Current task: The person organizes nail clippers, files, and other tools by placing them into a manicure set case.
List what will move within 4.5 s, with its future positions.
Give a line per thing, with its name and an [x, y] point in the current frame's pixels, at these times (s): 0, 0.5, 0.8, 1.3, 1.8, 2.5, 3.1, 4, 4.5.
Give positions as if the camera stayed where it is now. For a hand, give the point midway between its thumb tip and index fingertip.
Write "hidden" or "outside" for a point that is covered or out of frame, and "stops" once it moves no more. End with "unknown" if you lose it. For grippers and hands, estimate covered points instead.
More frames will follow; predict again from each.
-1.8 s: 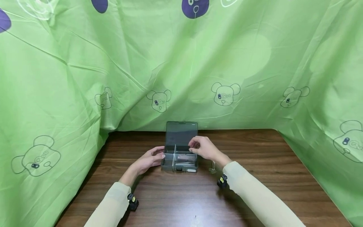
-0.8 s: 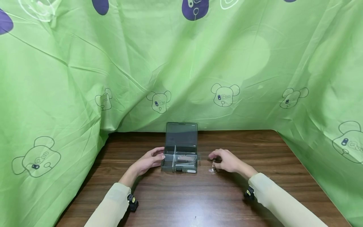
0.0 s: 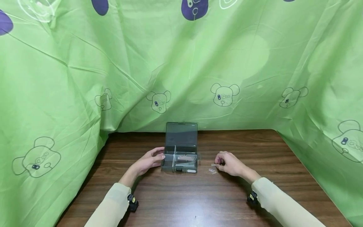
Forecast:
small silver nail clipper: [216, 165] [216, 164] [216, 163] [206, 154] [190, 146] [182, 148] [184, 155] stops
right hand: [217, 167] [218, 168] [218, 166] [207, 156] [191, 147] [183, 149] [197, 153] [211, 171] [213, 172]

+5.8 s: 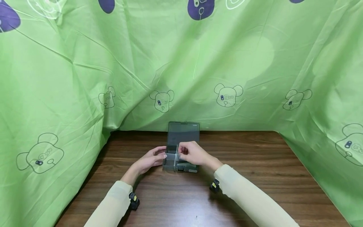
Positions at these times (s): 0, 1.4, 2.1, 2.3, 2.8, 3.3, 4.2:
small clear plastic cap: [179, 154] [172, 163] [172, 163] [172, 163] [172, 163] [172, 163] hidden
small clear plastic cap: [216, 173] [216, 173] [216, 173] [217, 174] [208, 169] [191, 160] [170, 156]
right hand: [179, 156] [202, 160] [216, 175] [218, 177] [210, 171] [191, 162] [169, 158]

